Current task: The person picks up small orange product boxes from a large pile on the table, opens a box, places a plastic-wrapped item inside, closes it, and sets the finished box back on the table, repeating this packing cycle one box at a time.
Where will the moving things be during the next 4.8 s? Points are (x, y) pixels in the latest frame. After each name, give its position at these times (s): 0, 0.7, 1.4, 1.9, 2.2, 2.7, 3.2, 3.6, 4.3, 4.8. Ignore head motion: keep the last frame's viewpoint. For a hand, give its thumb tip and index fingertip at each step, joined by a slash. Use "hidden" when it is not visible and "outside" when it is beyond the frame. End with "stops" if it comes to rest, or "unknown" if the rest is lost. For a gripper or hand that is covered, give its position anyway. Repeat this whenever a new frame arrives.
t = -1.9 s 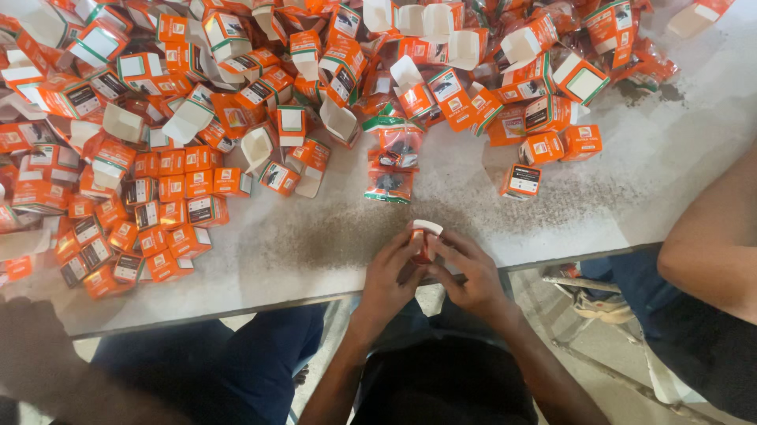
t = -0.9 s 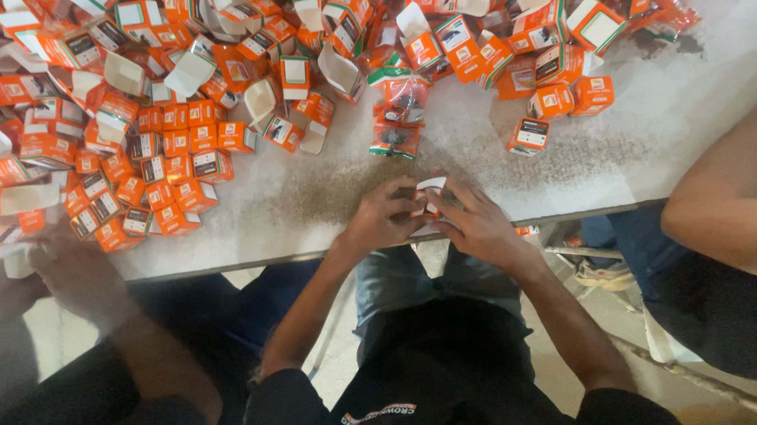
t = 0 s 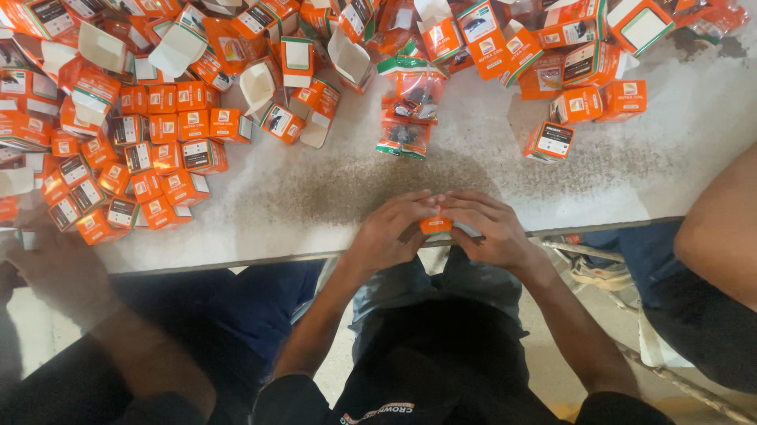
small orange product box: (435, 220) (435, 219) (500, 140) stops
orange and green plastic packet: (403, 138) (403, 138) (422, 152) (451, 195) (446, 197) (478, 202) (458, 202) hidden hidden hidden
small orange product box: (350, 60) (350, 60) (350, 60) (350, 60) (357, 71) (450, 199) (452, 194) (458, 191) (458, 187) (455, 184)
left hand: (424, 230)/(431, 216) (434, 248)/(431, 229) (409, 168)/(409, 160) (371, 93)/(353, 54) (379, 78)/(357, 83) (461, 223)/(460, 162) (462, 233)/(451, 158) (456, 227)/(455, 168) (451, 230)/(446, 171) (452, 227)/(432, 180)
right hand: (452, 229)/(443, 211) (450, 235)/(441, 223) (438, 216)/(446, 181) (452, 207)/(440, 191) (443, 209)/(433, 193) (474, 209)/(497, 180) (456, 222)/(454, 188) (458, 220)/(463, 203) (457, 225)/(449, 200) (452, 218)/(452, 209)

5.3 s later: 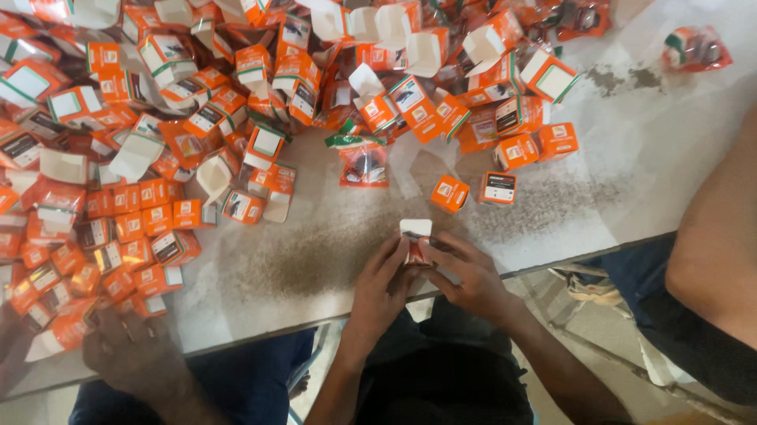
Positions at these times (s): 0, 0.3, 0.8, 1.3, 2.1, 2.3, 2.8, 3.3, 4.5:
small orange product box: (415, 244) (414, 246) (415, 246) (418, 252) (417, 259) (421, 260) (414, 254) (417, 256) (445, 227)
left hand: (415, 273)/(406, 242) (409, 272)/(412, 242) (403, 271)/(402, 249) (415, 274)/(412, 250) (410, 274)/(398, 271) (410, 275)/(415, 263) (411, 276)/(412, 263) (412, 281)/(411, 269) (396, 115)/(418, 89)
right hand: (424, 274)/(423, 245) (425, 270)/(421, 246) (414, 275)/(414, 249) (425, 278)/(419, 251) (430, 273)/(426, 256) (427, 273)/(427, 257) (424, 272)/(418, 258) (425, 276)/(421, 266) (443, 246)/(453, 227)

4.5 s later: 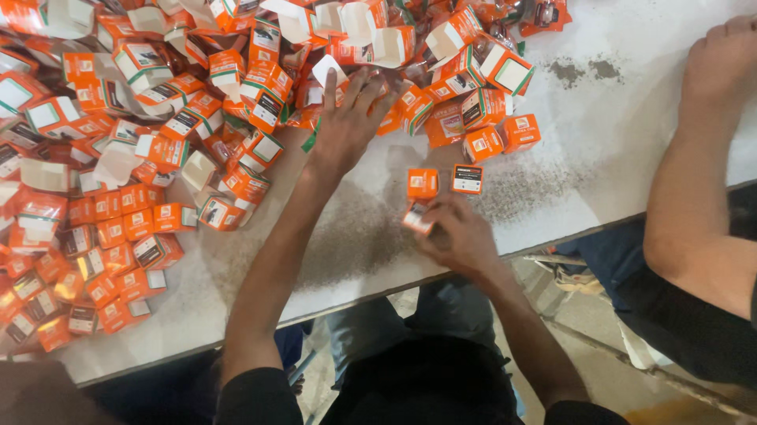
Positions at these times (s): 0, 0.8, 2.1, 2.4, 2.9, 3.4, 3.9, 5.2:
small orange product box: (419, 220) (536, 155) stops
small orange product box: (378, 106) (332, 243) (365, 198) (363, 194) (360, 192) (320, 177) (325, 169) (325, 179)
orange and green plastic packet: hidden (337, 132) (362, 204) (362, 199) (361, 196) hidden hidden hidden
left hand: (369, 114)/(388, 88) (326, 235)/(316, 223) (378, 225)/(365, 168) (379, 217)/(362, 162) (373, 210)/(353, 160) (337, 191)/(297, 155) (332, 199)/(324, 167) (328, 192)/(308, 179)
right hand: (420, 239)/(429, 220) (341, 169)/(333, 125) (374, 204)/(377, 195) (366, 202)/(368, 180) (355, 229)/(359, 186) (328, 196)/(331, 167) (335, 196)/(336, 159) (343, 193)/(339, 178)

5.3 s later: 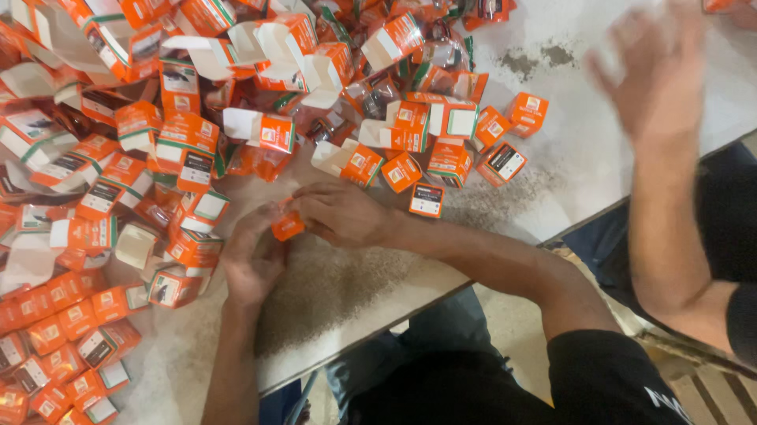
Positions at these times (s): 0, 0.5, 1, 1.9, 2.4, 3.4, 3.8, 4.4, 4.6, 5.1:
small orange product box: (357, 164) (357, 164) (357, 164) (297, 204) (297, 232) (285, 218) (289, 213) (301, 207) (300, 204) (309, 204)
orange and green plastic packet: hidden hidden hidden hidden (367, 94) (290, 222) (293, 223) (306, 214) (304, 212) (315, 214)
left hand: (284, 233)/(272, 220) (291, 231)/(284, 217) (303, 241)/(294, 223) (317, 233)/(302, 219) (323, 239)/(300, 214) (317, 238)/(265, 197) (313, 240)/(265, 197) (327, 228)/(281, 184) (329, 228)/(280, 179) (332, 230)/(291, 184)
right hand: (304, 226)/(294, 212) (300, 227)/(287, 211) (314, 238)/(290, 228) (466, 125)/(464, 105) (359, 106)/(359, 90) (305, 234)/(295, 214) (314, 241)/(302, 223) (319, 216)/(307, 200) (323, 211)/(298, 198) (332, 215)/(319, 204)

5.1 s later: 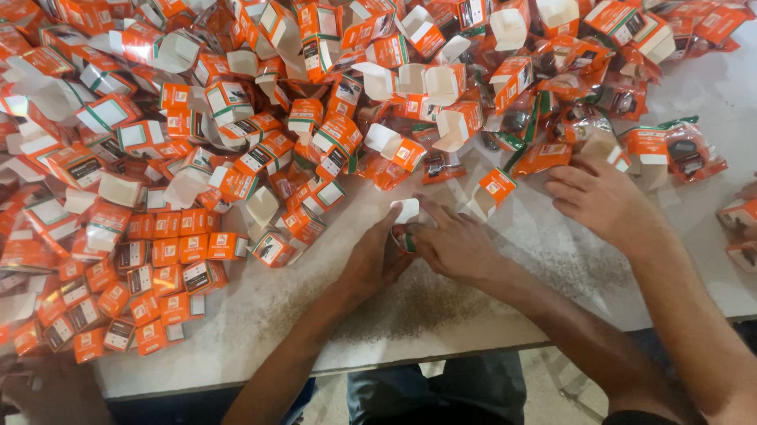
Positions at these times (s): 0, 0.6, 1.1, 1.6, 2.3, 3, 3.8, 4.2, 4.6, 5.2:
small orange product box: (405, 227) (400, 219) (397, 212) (397, 214) (395, 225) (395, 229) (401, 234) (617, 226) stops
orange and green plastic packet: (405, 237) (395, 219) hidden hidden hidden hidden hidden hidden hidden hidden
small orange product box: (492, 190) (492, 190) (492, 190) (492, 190) (492, 190) (492, 190) (492, 190) (495, 178) (415, 221) (412, 197)
left hand: (411, 257)/(394, 205) (392, 233)/(381, 199) (393, 237)/(385, 205) (390, 232)/(391, 215) (387, 236)/(386, 228) (391, 239)/(387, 228) (391, 252)/(398, 232) (396, 248)/(401, 220) (411, 255)/(398, 216) (427, 205)/(412, 163)
right hand: (419, 243)/(410, 230) (400, 237)/(412, 204) (406, 239)/(394, 211) (405, 238)/(392, 217) (405, 241)/(403, 223) (404, 238)/(397, 226) (404, 246)/(397, 233) (496, 202)/(504, 167) (419, 218)/(424, 211) (414, 165)/(427, 112)

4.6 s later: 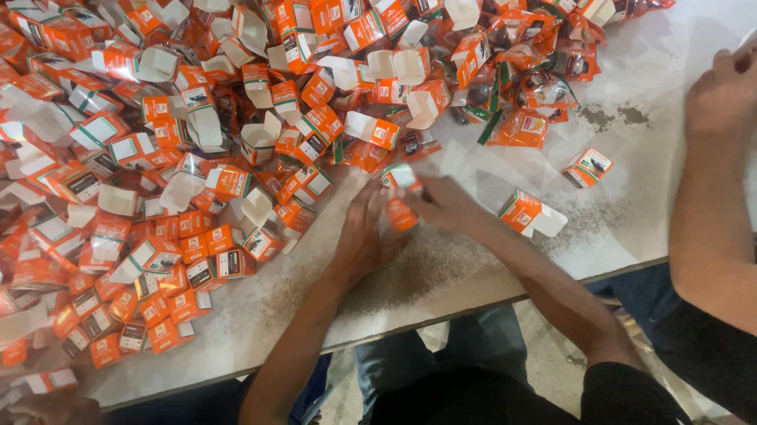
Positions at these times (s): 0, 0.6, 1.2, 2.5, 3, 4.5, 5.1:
small orange product box: (400, 198) (394, 176) (407, 275) (426, 278) (424, 273) stops
orange and green plastic packet: (418, 144) (415, 140) (461, 288) (425, 280) (426, 274) hidden hidden
left hand: (400, 231)/(382, 194) (409, 183)/(389, 144) (420, 286)/(403, 256) (439, 306)/(419, 256) (432, 292)/(409, 256) (420, 287)/(411, 274) (424, 288)/(420, 273)
right hand: (403, 196)/(408, 190) (391, 145)/(396, 93) (453, 302)/(464, 268) (425, 307)/(428, 266) (419, 313)/(427, 262) (441, 283)/(443, 269) (437, 278)/(428, 266)

